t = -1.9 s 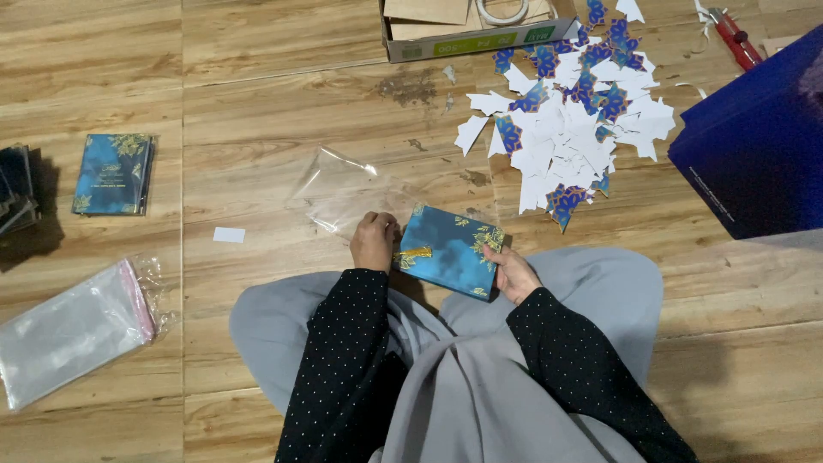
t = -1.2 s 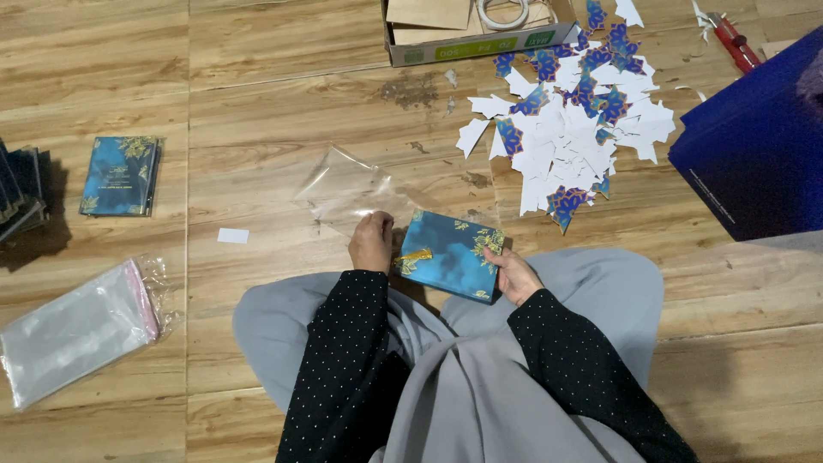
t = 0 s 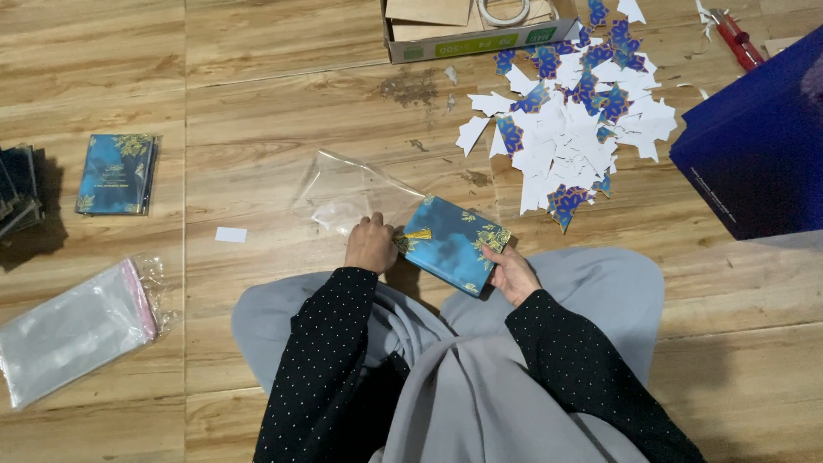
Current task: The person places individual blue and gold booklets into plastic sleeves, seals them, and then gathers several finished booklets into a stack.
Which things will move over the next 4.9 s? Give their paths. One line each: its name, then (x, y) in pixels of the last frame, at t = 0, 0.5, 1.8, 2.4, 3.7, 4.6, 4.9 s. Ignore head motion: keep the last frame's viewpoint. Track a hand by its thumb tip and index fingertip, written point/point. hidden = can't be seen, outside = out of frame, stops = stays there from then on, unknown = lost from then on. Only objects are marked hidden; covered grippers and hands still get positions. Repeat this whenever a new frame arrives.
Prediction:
clear plastic sleeve: (355, 199) (359, 186) (361, 185) (363, 181) (352, 190) stops
left hand: (388, 245)/(386, 235) (382, 234)/(389, 227) (382, 232)/(382, 220) (389, 236)/(386, 212) (371, 229)/(370, 216) (360, 200)/(358, 201) (351, 189)/(351, 190)

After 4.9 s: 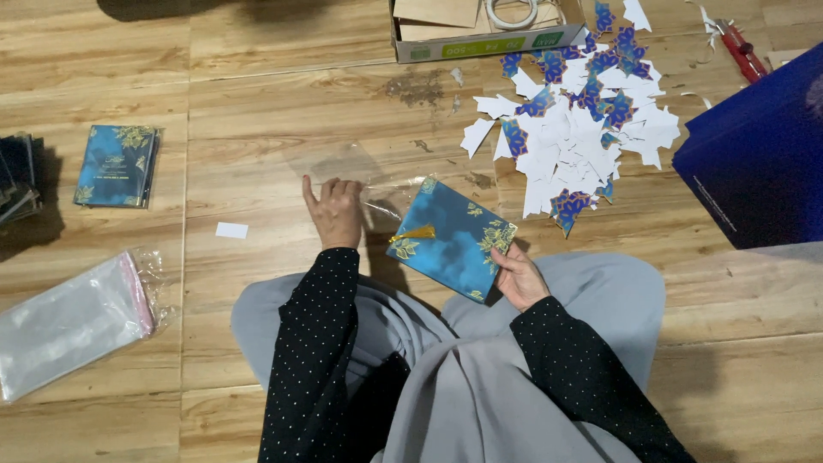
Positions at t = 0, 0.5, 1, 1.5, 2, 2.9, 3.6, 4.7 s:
clear plastic sleeve: (354, 188) (349, 160) (349, 150) (413, 188) (426, 177) (424, 238) (448, 278) (382, 172)
left hand: (357, 188)/(357, 189) (320, 161)/(324, 153) (372, 180)/(380, 176) (374, 211)/(379, 215) (404, 216)/(410, 214) (414, 275)/(415, 272) (401, 248)/(401, 257) (391, 210)/(393, 200)
right hand: (494, 248)/(491, 231) (491, 242)/(494, 235) (490, 231)/(514, 216) (480, 206)/(479, 206) (481, 205)/(481, 197) (505, 211)/(496, 184) (486, 240)/(489, 235) (479, 178)/(470, 176)

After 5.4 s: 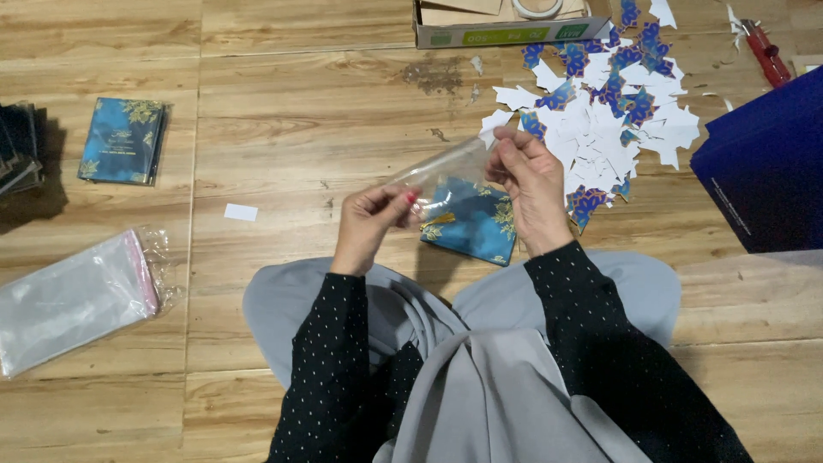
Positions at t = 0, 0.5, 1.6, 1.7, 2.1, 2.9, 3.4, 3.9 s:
blue and gold booklet with tassel: (469, 220) (469, 220) (465, 225) (466, 225) (466, 227) (468, 225) (466, 224) (490, 206)
clear plastic sleeve: (435, 180) (304, 192) (331, 178) (344, 181) stops
left hand: (412, 195)/(411, 186) (375, 185)/(377, 181) (356, 223)/(330, 220) (362, 229)/(342, 234) (420, 240)/(411, 227) (412, 221)/(416, 221) (423, 225)/(422, 220) (419, 217)/(420, 214)
right hand: (505, 142)/(499, 135) (440, 219)/(441, 211) (473, 251)/(501, 193) (476, 255)/(505, 196) (476, 256)/(504, 203) (474, 253)/(505, 203) (489, 229)/(532, 210) (521, 219)/(518, 210)

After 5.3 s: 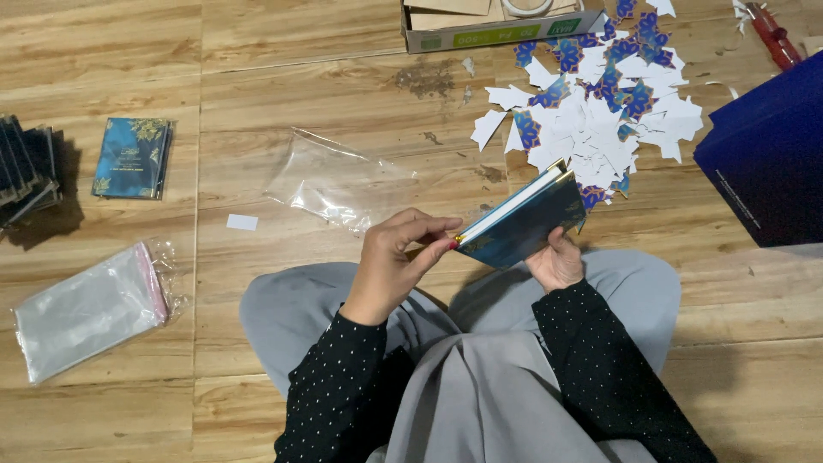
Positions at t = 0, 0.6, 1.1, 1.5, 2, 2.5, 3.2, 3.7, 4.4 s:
blue and gold booklet with tassel: (522, 216) (555, 209) (494, 195) (464, 219) (463, 227) (459, 228) (444, 225) (450, 228) (426, 193)
left hand: (458, 242)/(458, 222) (453, 252)/(459, 234) (447, 226)/(449, 226) (445, 255)/(432, 267) (414, 226)/(407, 203) (429, 233)/(422, 222) (420, 234)/(415, 230) (422, 236)/(418, 234) (404, 220)/(399, 219)
right hand: (559, 226)/(546, 206) (599, 228)/(592, 202) (546, 213)/(528, 198) (505, 232)/(483, 221) (500, 235)/(480, 226) (496, 236)/(478, 226) (417, 260)/(422, 228) (429, 247)/(427, 245) (415, 229)/(431, 243)

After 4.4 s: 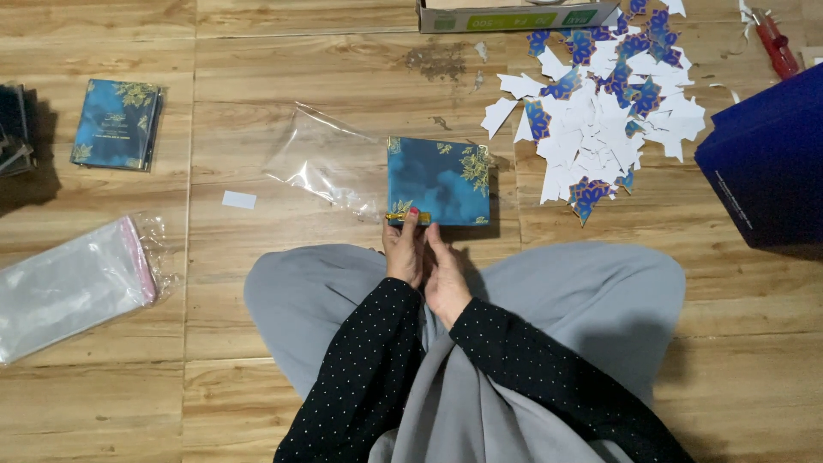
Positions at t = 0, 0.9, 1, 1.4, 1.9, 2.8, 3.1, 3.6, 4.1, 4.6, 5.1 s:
blue and gold booklet with tassel: (438, 183) (527, 195) (502, 200) (473, 207) (468, 212) (478, 212) (492, 208) (498, 207) (504, 209) stops
clear plastic sleeve: (342, 162) (342, 162) (342, 162) (342, 162) (345, 158) (364, 157) (385, 175) (384, 199) (394, 210) (391, 194) (399, 145)
left hand: (415, 210)/(409, 208) (393, 198)/(379, 184) (391, 207)/(380, 191) (384, 203)/(379, 197) (382, 208)/(378, 193) (404, 200)/(405, 189) (427, 219)/(424, 215) (443, 237)/(440, 234) (448, 241)/(444, 236) (439, 232)/(439, 227) (405, 209)/(402, 203)
right hand: (428, 220)/(439, 235) (508, 225)/(508, 226) (492, 231)/(494, 230) (469, 240)/(472, 235) (466, 244)/(468, 237) (475, 242)/(476, 236) (481, 234)/(486, 232) (485, 233)/(493, 231) (489, 230)/(493, 235) (492, 229)/(500, 236) (505, 239)/(515, 239)

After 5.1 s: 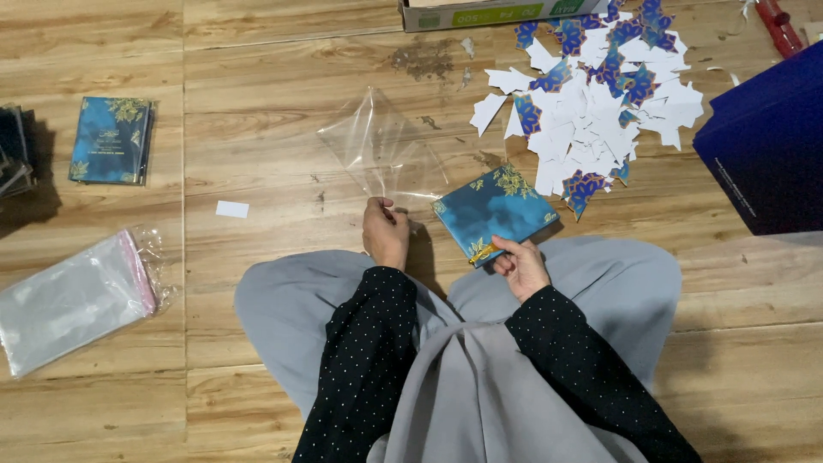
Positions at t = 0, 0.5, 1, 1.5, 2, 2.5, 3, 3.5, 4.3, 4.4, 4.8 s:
blue and gold booklet with tassel: (495, 213) (512, 201) (513, 202) (502, 195) (511, 189) (576, 169) (593, 119) (575, 125) (562, 122) (563, 128) (561, 140)
clear plastic sleeve: (382, 152) (363, 159) (388, 189) (395, 234) (424, 251) (435, 233) (447, 223) (442, 222) (436, 216) (439, 219) (445, 219)
left hand: (394, 215)/(390, 208) (390, 213)/(387, 206) (429, 234)/(426, 220) (459, 257)/(447, 237) (415, 212)/(413, 199) (391, 186)/(390, 184) (403, 197)/(400, 187) (393, 188)/(386, 180) (386, 179)/(385, 170) (392, 182)/(393, 168) (395, 175)/(404, 172)
right hand: (497, 241)/(507, 239) (505, 229)/(516, 231) (500, 235)/(511, 234) (493, 235)/(504, 239) (499, 234)/(509, 235) (545, 217)/(552, 221) (527, 179)/(544, 155) (512, 182)/(538, 151) (517, 189)/(543, 163) (514, 191)/(543, 162) (513, 200)/(540, 167)

